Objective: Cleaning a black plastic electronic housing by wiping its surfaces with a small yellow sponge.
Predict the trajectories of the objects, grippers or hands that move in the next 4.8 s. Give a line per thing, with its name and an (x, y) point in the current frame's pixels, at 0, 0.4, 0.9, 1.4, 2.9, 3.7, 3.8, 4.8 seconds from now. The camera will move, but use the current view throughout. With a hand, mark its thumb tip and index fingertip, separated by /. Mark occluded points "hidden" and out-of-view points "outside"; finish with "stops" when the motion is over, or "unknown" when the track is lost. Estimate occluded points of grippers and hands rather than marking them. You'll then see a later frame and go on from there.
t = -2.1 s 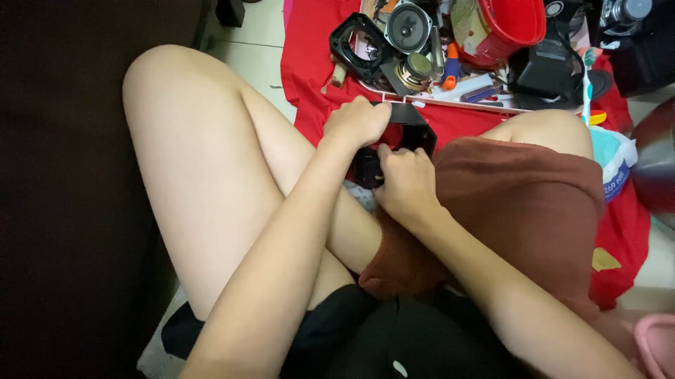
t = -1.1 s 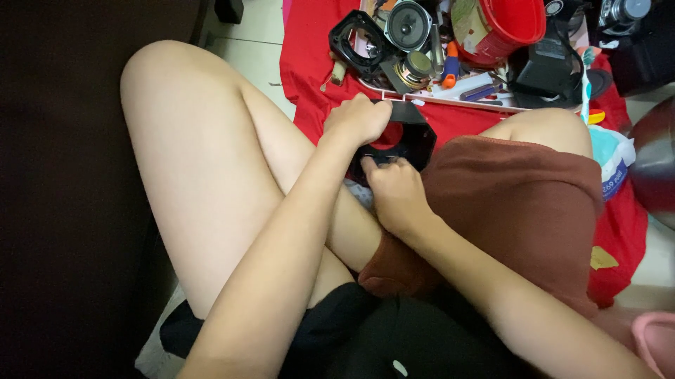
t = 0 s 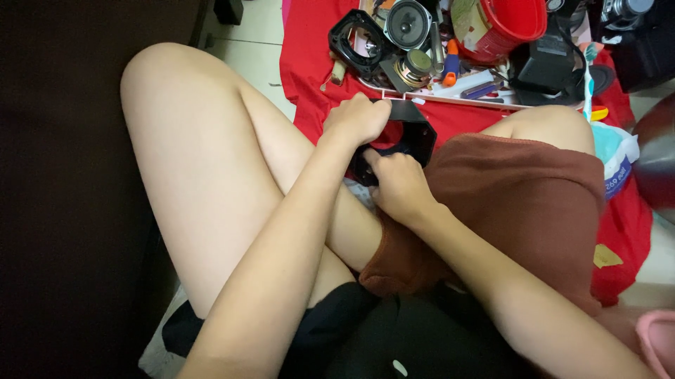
black plastic housing: (394, 138) (393, 138) (394, 141) (401, 125) (402, 146) (396, 135) (394, 136) (389, 138)
left hand: (390, 103)/(365, 104) (389, 105)/(365, 104) (377, 97)/(362, 106) (375, 86)/(363, 108) (416, 104)/(386, 117) (332, 74)/(321, 73) (320, 49)/(310, 52) (313, 51)/(308, 50)
right hand: (378, 188)/(372, 163) (382, 184)/(370, 159) (396, 190)/(381, 173) (361, 173)/(368, 135) (376, 187)/(386, 142) (375, 167)/(371, 151) (374, 166)/(369, 148) (366, 171)/(363, 151)

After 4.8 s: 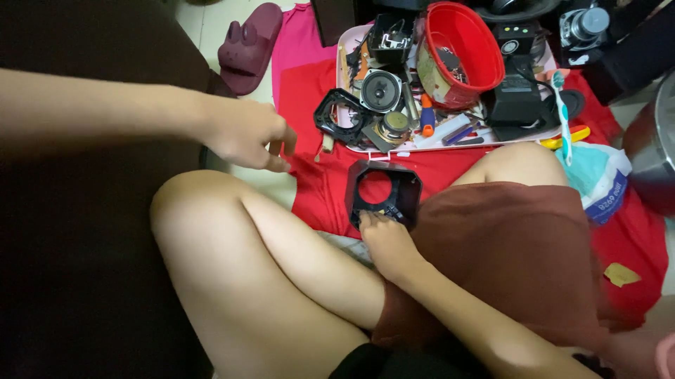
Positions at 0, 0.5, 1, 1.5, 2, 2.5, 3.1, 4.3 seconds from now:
black plastic housing: (384, 194) (385, 194) (375, 196) (373, 194) (374, 193) (375, 193) (374, 180) (373, 178)
small yellow sponge: (380, 213) hidden hidden hidden hidden hidden hidden (387, 164)
left hand: (285, 164)/(284, 156) (328, 172)/(307, 176) (261, 167)/(250, 158) (266, 173)/(257, 165) (261, 175)/(248, 169) (266, 169)/(257, 160) (373, 160)/(346, 175) (337, 147)/(341, 158)
right hand: (370, 230)/(363, 211) (378, 230)/(368, 219) (374, 230)/(364, 221) (374, 231)/(364, 223) (377, 231)/(363, 217) (380, 232)/(365, 219) (371, 212)/(360, 205) (384, 160)/(390, 160)

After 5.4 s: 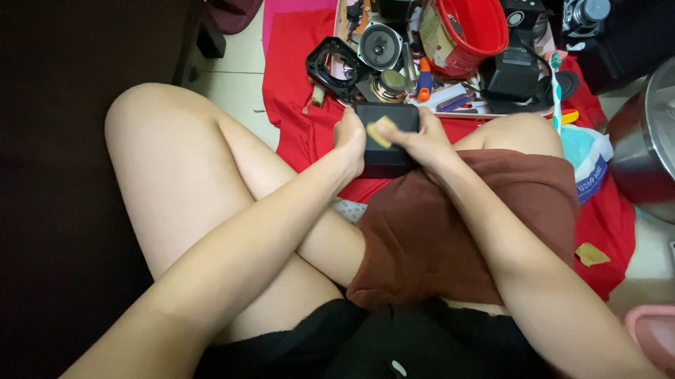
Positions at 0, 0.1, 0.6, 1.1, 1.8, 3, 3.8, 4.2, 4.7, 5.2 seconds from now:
black plastic housing: (386, 140) (386, 141) (387, 141) (392, 142) (396, 133) (400, 132) (391, 136) (398, 124) (397, 128) (404, 133)
small yellow sponge: (382, 132) (398, 117) (381, 135) (404, 112) (412, 108) (391, 120) (395, 130) (393, 130) (388, 135) (395, 123)
left hand: (355, 101)/(360, 119) (354, 103)/(360, 120) (355, 105)/(361, 123) (360, 105)/(366, 126) (361, 79)/(372, 105) (375, 93)/(377, 119) (351, 88)/(357, 113) (351, 86)/(375, 109) (355, 93)/(370, 107) (362, 102)/(379, 116)
right hand: (380, 123)/(399, 115) (403, 105)/(405, 113) (374, 127)/(398, 116) (407, 103)/(412, 120) (415, 96)/(424, 117) (383, 118)/(415, 125) (389, 127)/(402, 124) (389, 134)/(401, 104) (378, 136)/(407, 110) (385, 118)/(420, 85)

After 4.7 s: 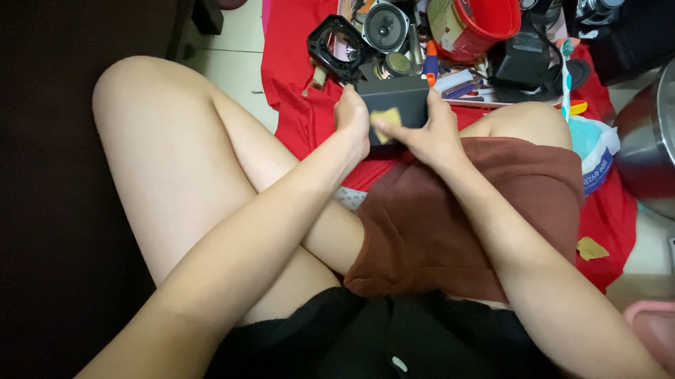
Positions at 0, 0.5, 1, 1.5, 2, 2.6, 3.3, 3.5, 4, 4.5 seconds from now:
black plastic housing: (394, 117) (402, 122) (400, 125) (401, 111) (398, 106) (403, 97) (402, 107) (399, 111) (405, 118) (409, 101)
small yellow sponge: (385, 124) (393, 112) (412, 98) (397, 107) (393, 113) (400, 105) (397, 109) (381, 134) (390, 120) (422, 87)
left hand: (352, 78)/(366, 95) (359, 89)/(376, 104) (365, 84)/(374, 102) (354, 86)/(377, 96) (351, 78)/(378, 87) (373, 68)/(389, 91) (367, 78)/(379, 92) (369, 81)/(373, 95) (369, 93)/(385, 105) (400, 91)/(411, 103)
right hand: (376, 125)/(405, 98) (383, 105)/(420, 73) (409, 89)/(420, 80) (395, 104)/(426, 69) (395, 111)/(406, 89) (392, 96)/(411, 96) (387, 97)/(407, 109) (369, 131)/(415, 100) (387, 119)/(425, 74) (427, 80)/(425, 85)

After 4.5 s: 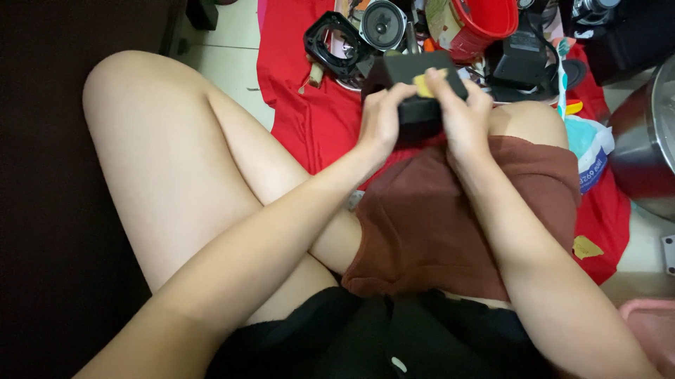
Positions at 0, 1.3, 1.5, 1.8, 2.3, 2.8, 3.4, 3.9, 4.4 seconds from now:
black plastic housing: (415, 97) (410, 98) (419, 90) (398, 103) (421, 112) stops
small yellow sponge: (428, 83) (426, 86) (455, 73) (412, 106) (405, 111) (405, 113) (406, 105) (406, 107) (418, 99)
left hand: (406, 87)/(416, 100) (405, 70)/(415, 102) (427, 82)/(416, 135) (347, 77)/(372, 94) (388, 75)/(399, 99) (379, 82)/(401, 99) (380, 82)/(401, 100) (377, 80)/(399, 97) (384, 90)/(396, 102)
right hand: (435, 76)/(431, 81) (427, 82)/(427, 83) (464, 66)/(456, 71) (413, 102)/(424, 108) (400, 105)/(431, 98) (404, 109)/(445, 70) (406, 102)/(438, 81) (404, 103)/(432, 81) (423, 100)/(437, 85)

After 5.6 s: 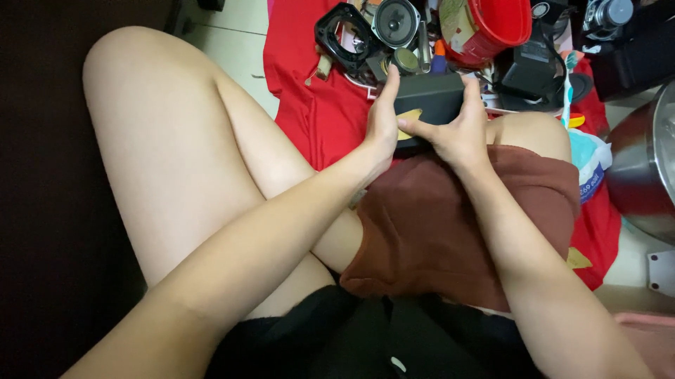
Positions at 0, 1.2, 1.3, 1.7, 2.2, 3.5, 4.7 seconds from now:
black plastic housing: (427, 113) (424, 91) (424, 91) (422, 95) (427, 100) (425, 102) (424, 107)
small yellow sponge: (408, 123) (430, 84) (453, 78) (424, 94) (466, 81) (450, 87) (433, 102)
left hand: (389, 70)/(414, 84) (397, 56)/(412, 101) (408, 62)/(410, 107) (399, 63)/(402, 109) (428, 72)/(412, 116) (406, 67)/(406, 109) (403, 70)/(404, 104)
right hand: (402, 126)/(447, 79) (439, 83)/(439, 92) (460, 73)/(446, 96) (429, 92)/(435, 89) (479, 75)/(453, 86) (459, 81)/(443, 96) (435, 90)/(435, 96)

